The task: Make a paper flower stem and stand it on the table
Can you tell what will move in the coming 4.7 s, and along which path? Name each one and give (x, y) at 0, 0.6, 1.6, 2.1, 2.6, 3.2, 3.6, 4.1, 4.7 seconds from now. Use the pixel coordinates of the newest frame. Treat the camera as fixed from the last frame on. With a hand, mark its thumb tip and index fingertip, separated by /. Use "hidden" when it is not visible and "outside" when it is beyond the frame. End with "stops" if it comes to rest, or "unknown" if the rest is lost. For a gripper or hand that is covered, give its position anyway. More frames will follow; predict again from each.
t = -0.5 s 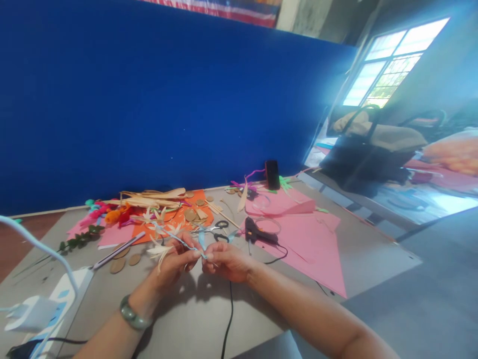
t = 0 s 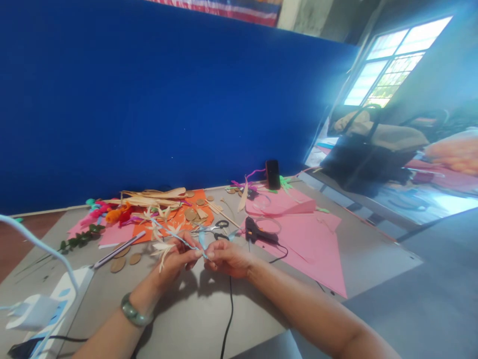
left hand: (202, 251)/(191, 247) (202, 248)/(193, 247) (201, 244)/(193, 244) (200, 243)/(192, 245) (197, 240)/(190, 243) (199, 242)/(190, 245) stops
right hand: (208, 256)/(212, 261) (206, 252)/(210, 256) (209, 251)/(210, 253) (207, 249)/(210, 232) (207, 255)/(203, 246) (208, 255)/(207, 247) (207, 259)/(209, 242) (210, 252)/(209, 245) (211, 252)/(209, 247)

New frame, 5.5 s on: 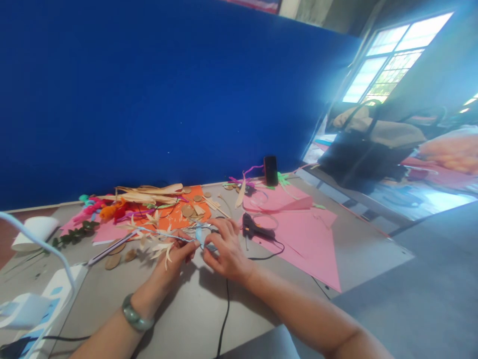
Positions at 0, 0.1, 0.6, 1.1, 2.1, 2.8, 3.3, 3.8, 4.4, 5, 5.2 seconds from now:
paper flower stem with cream petals: (170, 236) (170, 236) (169, 236) (169, 236) (168, 236) (171, 237) (173, 235) (174, 232) (179, 220) stops
right hand: (209, 248)/(207, 244) (209, 248)/(208, 244) (208, 248)/(208, 242) (205, 253)/(207, 243) (198, 261)/(203, 243) (206, 248)/(204, 238) (202, 246)/(202, 245) (201, 246)/(202, 247) (201, 242)/(204, 249) (202, 239)/(202, 249) (200, 246)/(201, 249)

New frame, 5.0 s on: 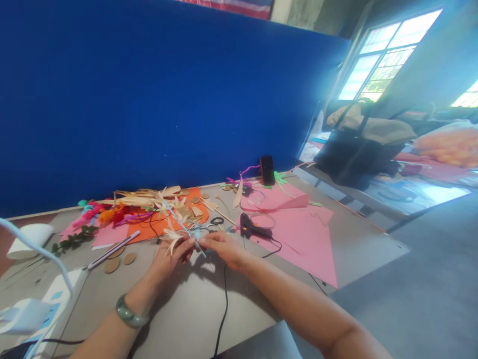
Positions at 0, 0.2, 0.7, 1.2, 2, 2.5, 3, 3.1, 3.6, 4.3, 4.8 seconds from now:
paper flower stem with cream petals: (181, 224) (179, 225) (177, 226) (176, 225) (175, 226) (177, 223) (184, 213) stops
left hand: (194, 239)/(190, 253) (195, 240)/(188, 252) (194, 237)/(186, 247) (192, 236)/(183, 246) (188, 235)/(181, 245) (196, 238)/(187, 247) (196, 239)/(192, 242) (196, 239)/(192, 243) (192, 237)/(192, 246) (194, 237)/(197, 238) (193, 238)/(192, 249)
right hand: (199, 240)/(199, 250) (197, 247)/(198, 250) (200, 238)/(200, 248) (209, 229)/(212, 241) (214, 222)/(218, 237) (194, 252)/(201, 252) (197, 245)/(203, 250) stops

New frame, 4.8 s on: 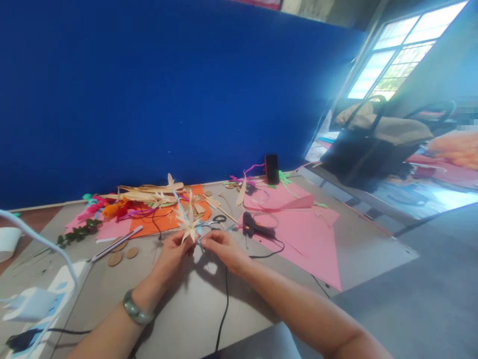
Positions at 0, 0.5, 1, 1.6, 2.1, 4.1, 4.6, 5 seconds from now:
left hand: (196, 235)/(194, 246) (198, 236)/(192, 246) (198, 237)/(191, 245) (197, 235)/(197, 240) (197, 235)/(199, 237) (196, 236)/(193, 245) (199, 240)/(199, 240) (198, 238)/(196, 245)

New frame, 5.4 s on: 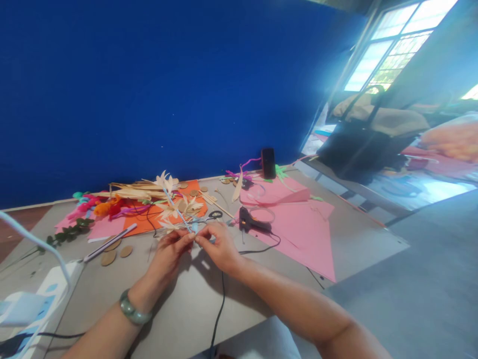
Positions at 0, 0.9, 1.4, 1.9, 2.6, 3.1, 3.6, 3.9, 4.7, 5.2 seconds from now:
paper flower stem with cream petals: (179, 210) (178, 209) (178, 209) (178, 210) (178, 206) (175, 210) (176, 211) (180, 203) (185, 202) (188, 201)

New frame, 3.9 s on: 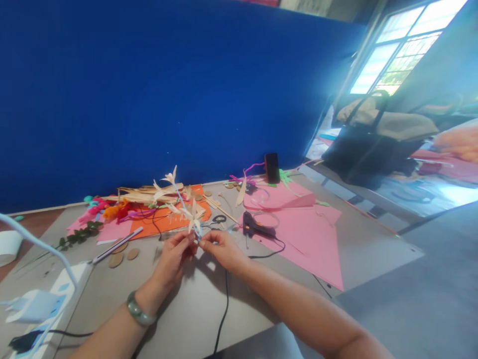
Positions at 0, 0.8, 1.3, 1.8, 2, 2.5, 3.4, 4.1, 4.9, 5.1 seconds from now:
paper flower stem with cream petals: (184, 207) (190, 207) (192, 206) (186, 207) (186, 208) (185, 208) (212, 211) (211, 209) (212, 212) (211, 215)
left hand: (194, 235)/(195, 237) (196, 236)/(196, 236) (198, 237)/(196, 241) (199, 236)/(198, 242) (200, 240)/(198, 244) (199, 239)/(200, 241) (204, 243)/(201, 251) (205, 244)/(203, 249) (204, 245)/(201, 250) (204, 243)/(200, 252)

